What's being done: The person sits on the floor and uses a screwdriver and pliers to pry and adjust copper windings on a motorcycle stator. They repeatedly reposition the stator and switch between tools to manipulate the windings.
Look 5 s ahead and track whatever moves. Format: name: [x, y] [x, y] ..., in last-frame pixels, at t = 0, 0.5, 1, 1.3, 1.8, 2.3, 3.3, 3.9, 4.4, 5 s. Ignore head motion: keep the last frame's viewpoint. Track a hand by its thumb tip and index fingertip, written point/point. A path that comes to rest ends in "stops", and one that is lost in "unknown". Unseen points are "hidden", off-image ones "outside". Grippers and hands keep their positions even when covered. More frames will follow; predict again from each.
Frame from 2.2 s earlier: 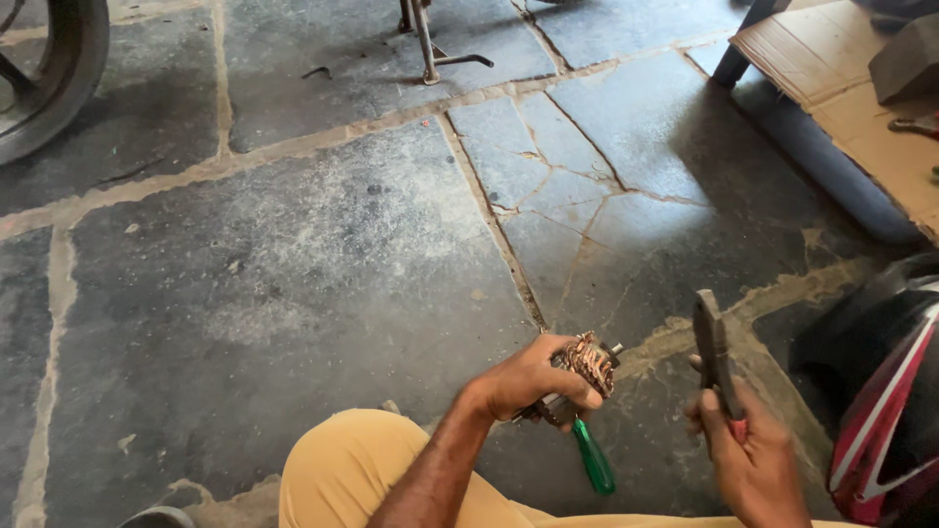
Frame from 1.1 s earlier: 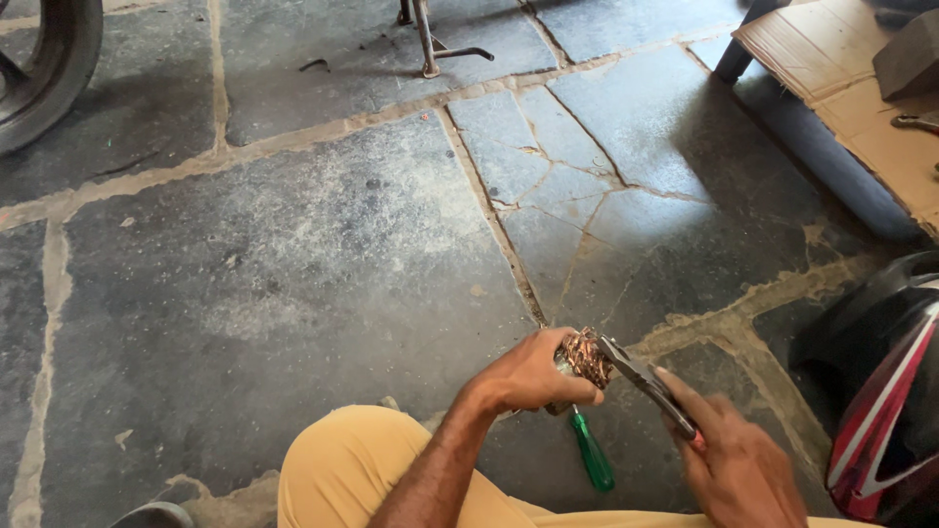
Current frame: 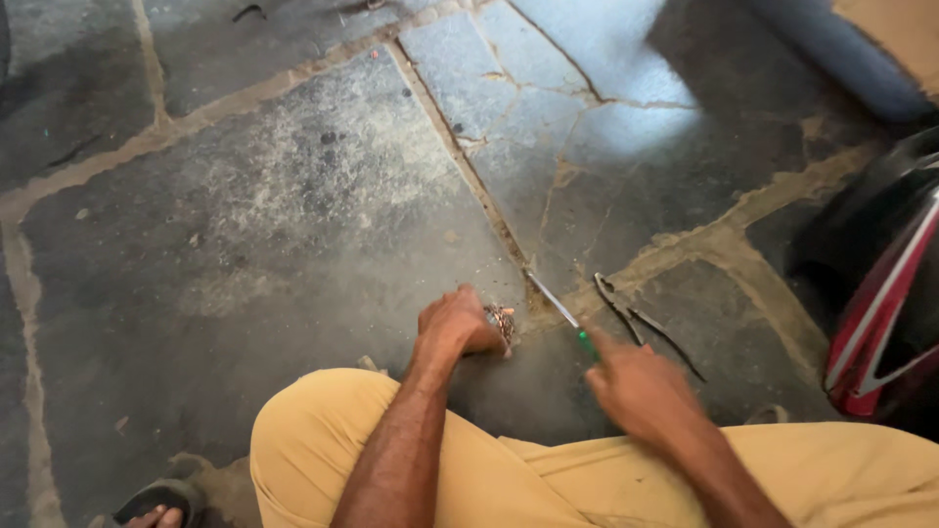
green-handled screwdriver: [578, 330] [585, 347] [582, 350] [582, 349] [579, 348] [571, 344] [590, 348] [615, 305] [624, 301] [618, 305]
left hand: [506, 351]/[475, 320] [496, 354]/[466, 320] [497, 357]/[464, 321] [497, 356]/[466, 325] [498, 355]/[466, 325] [491, 354]/[470, 321] [496, 348]/[488, 303] [501, 339]/[495, 298] [502, 341]/[498, 299] [503, 340]/[501, 302]
right hand: [593, 378]/[588, 323] [614, 401]/[603, 360] [609, 400]/[599, 361] [606, 398]/[598, 360] [603, 396]/[595, 360] [595, 384]/[593, 361] [594, 374]/[600, 341] [599, 338]/[609, 316] [595, 340]/[606, 319] [593, 344]/[606, 323]

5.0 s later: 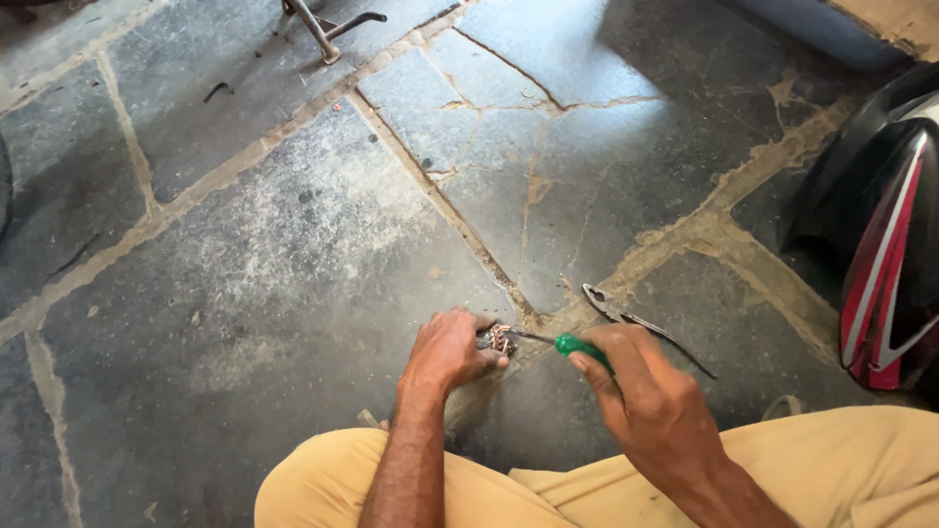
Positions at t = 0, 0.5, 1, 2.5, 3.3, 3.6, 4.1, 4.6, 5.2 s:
copper-wound motor armature (stator): [496, 340] [497, 344] [497, 345] [492, 339] [478, 335] [471, 292] [446, 272] [478, 264] [497, 264]
green-handled screwdriver: [559, 343] [561, 345] [562, 347] [557, 356] [564, 359] [583, 347] [583, 363] [605, 355] [628, 361]
left hand: [503, 364]/[496, 326] [509, 373]/[498, 327] [507, 372]/[498, 325] [486, 345]/[494, 329] [457, 349]/[472, 312] [492, 317]/[463, 272] [452, 262]/[449, 238] [521, 273]/[460, 238] [527, 277]/[482, 245]
right hand: [578, 362]/[589, 339] [580, 364]/[590, 341] [580, 367]/[591, 343] [610, 395]/[577, 349] [601, 400]/[569, 353] [614, 377]/[596, 346] [600, 356]/[602, 325] [615, 350]/[602, 333] [634, 370]/[625, 349]

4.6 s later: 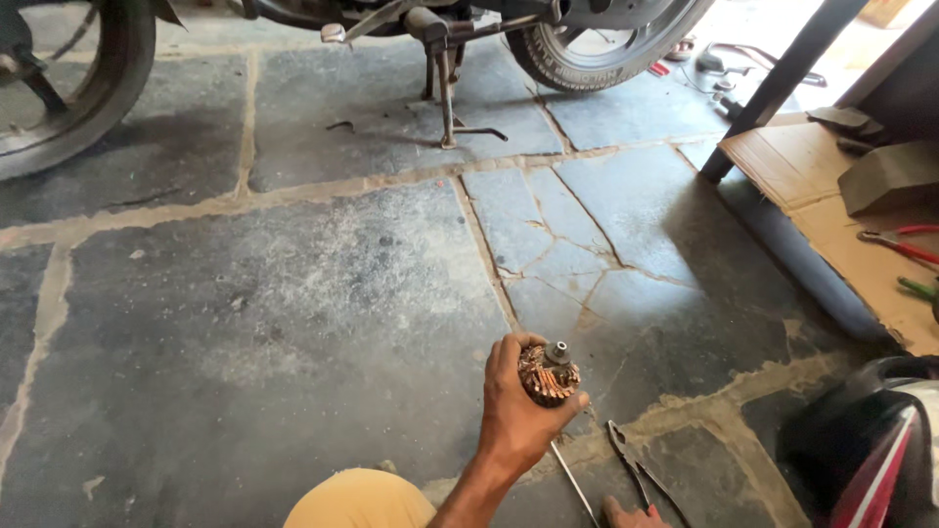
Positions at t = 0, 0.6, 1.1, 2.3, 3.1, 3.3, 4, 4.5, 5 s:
copper-wound motor armature (stator): [547, 374] [551, 379] [518, 435] [511, 448] [511, 447] [517, 445] [524, 437] [535, 444] [538, 426]
green-handled screwdriver: [585, 503] [606, 518] [627, 508] [595, 511] [611, 517] [623, 511] [635, 504] [631, 517] [658, 501]
left hand: [582, 397]/[540, 346] [574, 401]/[543, 357] [510, 451]/[520, 412] [499, 460]/[524, 425] [497, 462]/[523, 425] [508, 463]/[532, 428] [520, 476]/[542, 430] [532, 488]/[543, 425] [540, 457]/[541, 403]
right hand: [599, 502]/[587, 480] outside/[605, 504] outside/[636, 499] outside/[604, 516] outside/[610, 504] outside/[623, 510] [638, 526]/[630, 503] outside/[633, 515] [668, 523]/[660, 502]

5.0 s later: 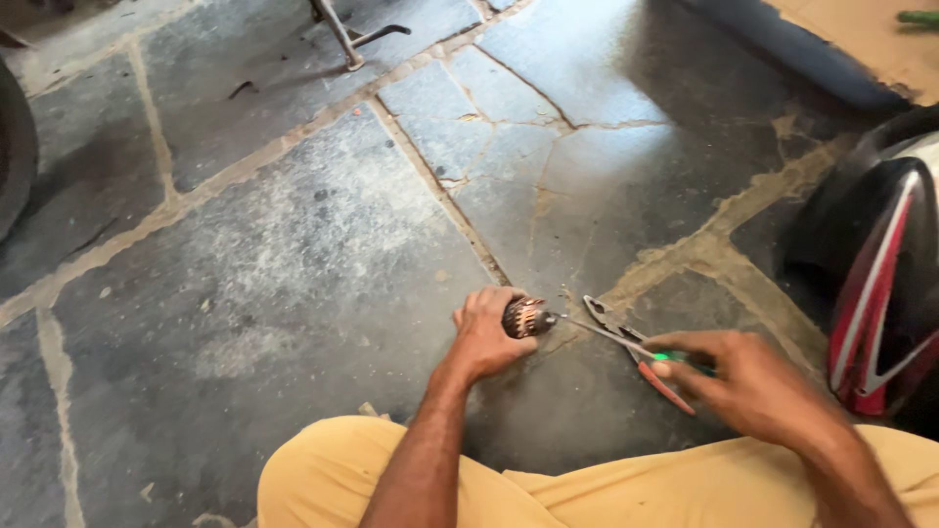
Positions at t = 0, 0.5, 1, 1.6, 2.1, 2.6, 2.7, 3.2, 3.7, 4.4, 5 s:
copper-wound motor armature (stator): [524, 318] [504, 338] [497, 312] [493, 304] [500, 299] [490, 295] [490, 294] [490, 294] [490, 292] [511, 350] [485, 370]
green-handled screwdriver: [648, 353] [597, 372] [590, 354] [571, 366] [579, 363] [567, 370] [562, 371] [545, 375] [546, 360] [609, 387] [593, 414]
left hand: [532, 346]/[522, 296] [506, 372]/[513, 312] [518, 333]/[501, 292] [520, 326]/[497, 283] [524, 323]/[504, 280] [511, 318]/[494, 278] [509, 319]/[497, 278] [511, 316]/[486, 278] [510, 308]/[484, 277] [504, 375]/[505, 320] [488, 416]/[482, 342]
right hand: [658, 371]/[653, 353] [596, 385]/[596, 364] [585, 371]/[584, 347] [578, 390]/[575, 359] [586, 386]/[582, 347] [570, 384]/[566, 363] [565, 380]/[556, 367] [548, 394]/[547, 371] [550, 374]/[555, 353] [611, 402]/[612, 375] [599, 429]/[588, 409]

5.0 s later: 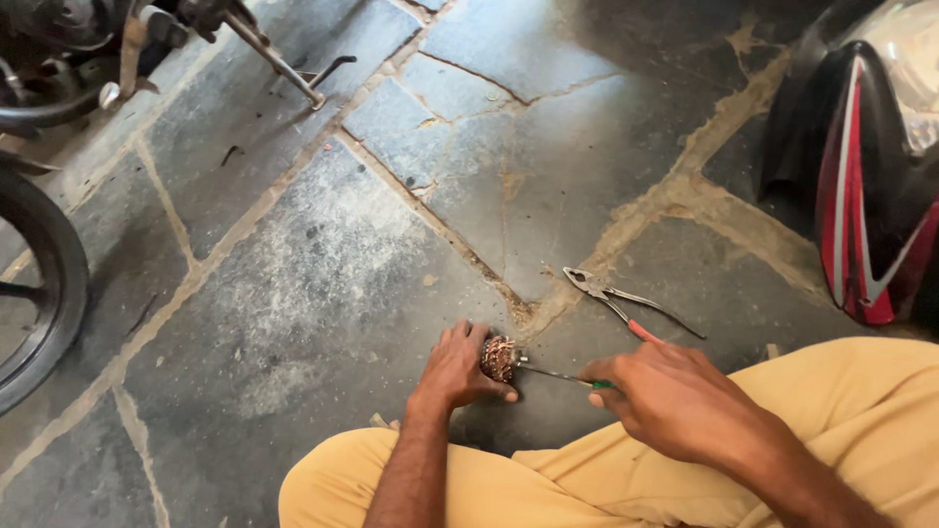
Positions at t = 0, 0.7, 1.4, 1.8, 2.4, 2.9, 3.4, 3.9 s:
copper-wound motor armature (stator): [497, 359] [502, 357] [513, 352] [506, 334] [520, 335] [515, 332] [514, 325] [514, 323]
green-handled screwdriver: [588, 381] [575, 385] [564, 367] [570, 369] [575, 347] [586, 368] [586, 354] [583, 351]
left hand: [508, 402]/[490, 333] [521, 402]/[492, 335] [528, 389]/[497, 332] [526, 371]/[493, 330] [530, 374]/[503, 321] [528, 371]/[501, 318] [527, 367]/[498, 313] [527, 361]/[499, 312]
right hand: [594, 395]/[585, 377] [585, 402]/[574, 382] [578, 382]/[577, 375] [588, 397]/[570, 366] [594, 368]/[584, 352] [589, 384]/[576, 359] [585, 371]/[566, 346] [581, 350]/[598, 367]

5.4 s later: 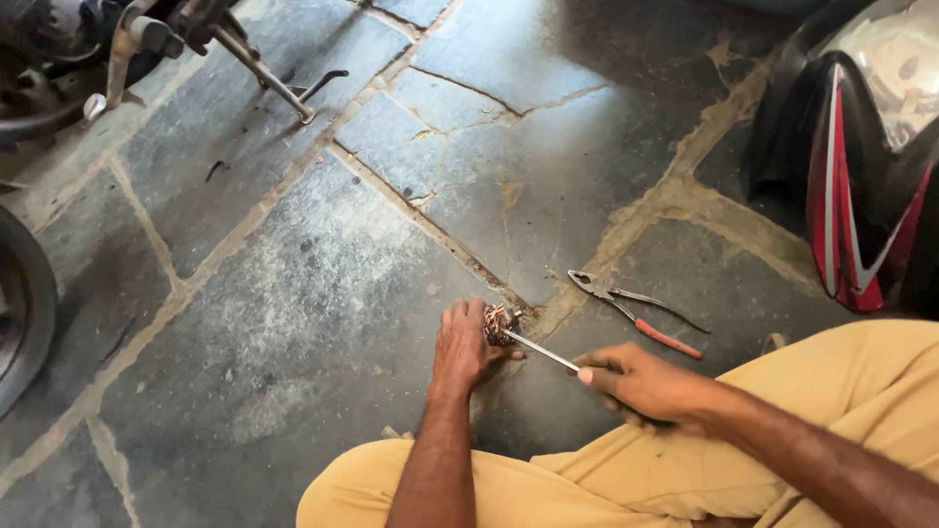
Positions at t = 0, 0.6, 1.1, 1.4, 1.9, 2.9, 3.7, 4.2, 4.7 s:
copper-wound motor armature (stator): [499, 326] [496, 331] [490, 328] [492, 326] [489, 325] [493, 319] [498, 316] [498, 313] [490, 301]
green-handled screwdriver: [578, 368] [575, 369] [566, 373] [580, 338] [565, 352] [578, 361] [564, 342] [569, 335] [575, 325]
left hand: [519, 358]/[485, 311] [509, 369]/[486, 317] [509, 365]/[485, 313] [510, 364]/[484, 311] [504, 363]/[486, 305] [499, 356]/[497, 296] [505, 331]/[496, 301] [505, 316]/[490, 296] [529, 320]/[486, 286]
right hand: [580, 381]/[571, 370] [574, 386]/[568, 363] [568, 393]/[562, 363] [584, 349]/[585, 356] [569, 357]/[586, 383] [574, 372]/[575, 360] [576, 357]/[575, 350] unknown

